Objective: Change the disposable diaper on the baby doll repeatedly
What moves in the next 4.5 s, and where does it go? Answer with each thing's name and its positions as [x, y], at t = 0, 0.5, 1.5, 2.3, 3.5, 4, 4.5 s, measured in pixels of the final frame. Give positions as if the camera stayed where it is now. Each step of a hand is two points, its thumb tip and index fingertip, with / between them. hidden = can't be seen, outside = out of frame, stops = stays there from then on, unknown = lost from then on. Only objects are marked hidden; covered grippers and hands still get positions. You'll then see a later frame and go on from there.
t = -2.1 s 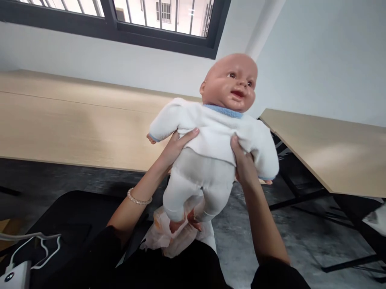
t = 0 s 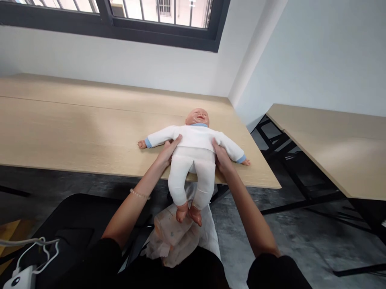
white disposable diaper: [174, 236] [174, 236] [174, 236] [174, 236] [177, 239] [174, 232] [188, 232]
left hand: [184, 137]/[182, 137] [182, 154]/[178, 152] [179, 157]/[172, 155] [187, 164]/[185, 151] [176, 250]/[181, 218] unknown
right hand: [212, 139]/[207, 139] [210, 159]/[213, 148] [217, 162]/[217, 160] [204, 164]/[210, 152] [190, 227]/[189, 229] [194, 224]/[198, 213] [197, 222]/[199, 213]

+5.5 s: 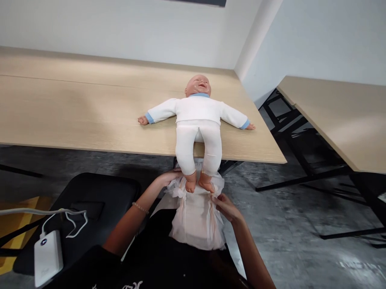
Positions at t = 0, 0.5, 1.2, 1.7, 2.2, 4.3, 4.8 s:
white disposable diaper: [197, 214] [194, 210] [217, 210] [213, 211] [192, 198] hidden [197, 156]
right hand: [210, 197]/[206, 193] [201, 185]/[198, 177] [242, 187]/[230, 183] [234, 187]/[221, 184] [215, 157]/[202, 154] unknown

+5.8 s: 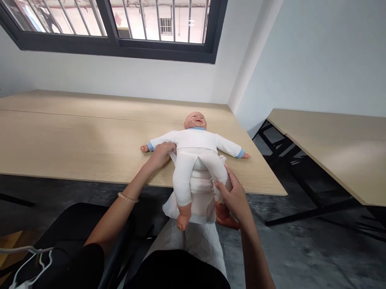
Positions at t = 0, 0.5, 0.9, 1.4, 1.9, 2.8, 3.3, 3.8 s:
white disposable diaper: [198, 187] [198, 187] [197, 185] [196, 181] [196, 160] [189, 201] stops
left hand: [169, 155]/[174, 156] [191, 191]/[192, 172] [181, 182]/[182, 164] [179, 181]/[182, 166] [180, 193]/[185, 177] [171, 162]/[167, 160] [169, 162]/[167, 151] [171, 161]/[169, 163]
right hand: [216, 180]/[222, 165] [221, 179]/[226, 163] [193, 215]/[186, 203] [219, 204]/[209, 194] [202, 138]/[201, 139] [202, 236]/[193, 230] [198, 221]/[190, 203] [207, 217]/[200, 201]

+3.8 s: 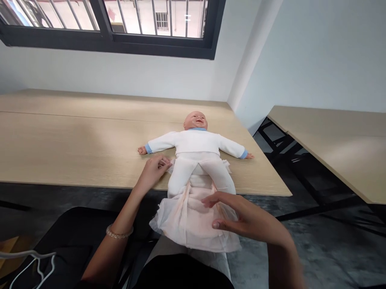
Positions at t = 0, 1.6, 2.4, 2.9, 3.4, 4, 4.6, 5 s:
white disposable diaper: [195, 207] [197, 200] [201, 198] hidden hidden [195, 202] [196, 163] [198, 166]
left hand: [172, 163]/[170, 165] [181, 163]/[182, 149] [185, 170]/[176, 159] [189, 164]/[184, 149] [184, 175]/[183, 157] [171, 164]/[171, 154] [182, 155]/[179, 149] [204, 162]/[206, 156]
right hand: [213, 226]/[205, 207] [211, 164]/[209, 149] [207, 154]/[207, 154] unknown

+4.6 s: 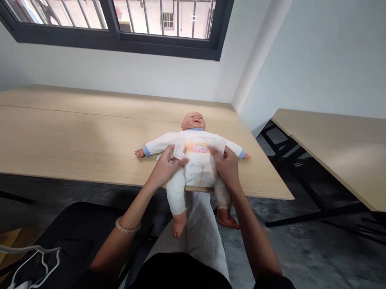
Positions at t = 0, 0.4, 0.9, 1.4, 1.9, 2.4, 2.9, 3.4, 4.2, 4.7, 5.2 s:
left hand: [185, 155]/[182, 148] [207, 162]/[209, 156] [214, 163]/[216, 159] [215, 164]/[215, 158] [214, 164]/[215, 159] [214, 165]/[214, 159] [198, 156]/[202, 157] [162, 162]/[158, 160] [164, 159]/[166, 156] [174, 148]/[170, 143] [177, 151]/[169, 145]
right hand: [211, 147]/[211, 150] [210, 150]/[212, 150] [229, 175]/[232, 176] [226, 173]/[229, 175] [234, 153]/[242, 151] [206, 149]/[211, 144] [201, 151]/[202, 146] [191, 162]/[192, 151] [191, 162]/[192, 152] [190, 158]/[190, 151] [173, 146]/[175, 146]

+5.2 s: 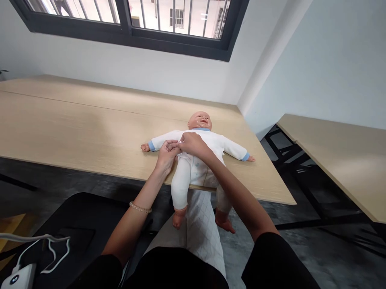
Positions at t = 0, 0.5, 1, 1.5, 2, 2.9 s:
left hand: [183, 149]/[176, 143] [184, 152]/[181, 150] [180, 146]/[179, 147] [181, 146]/[177, 147] [181, 149]/[178, 148] [190, 155]/[192, 148]
right hand: [179, 144]/[181, 144] [185, 144]/[182, 141] [182, 142]/[183, 142] [177, 146]/[176, 143] [183, 140]/[182, 143] [200, 146]/[194, 148]

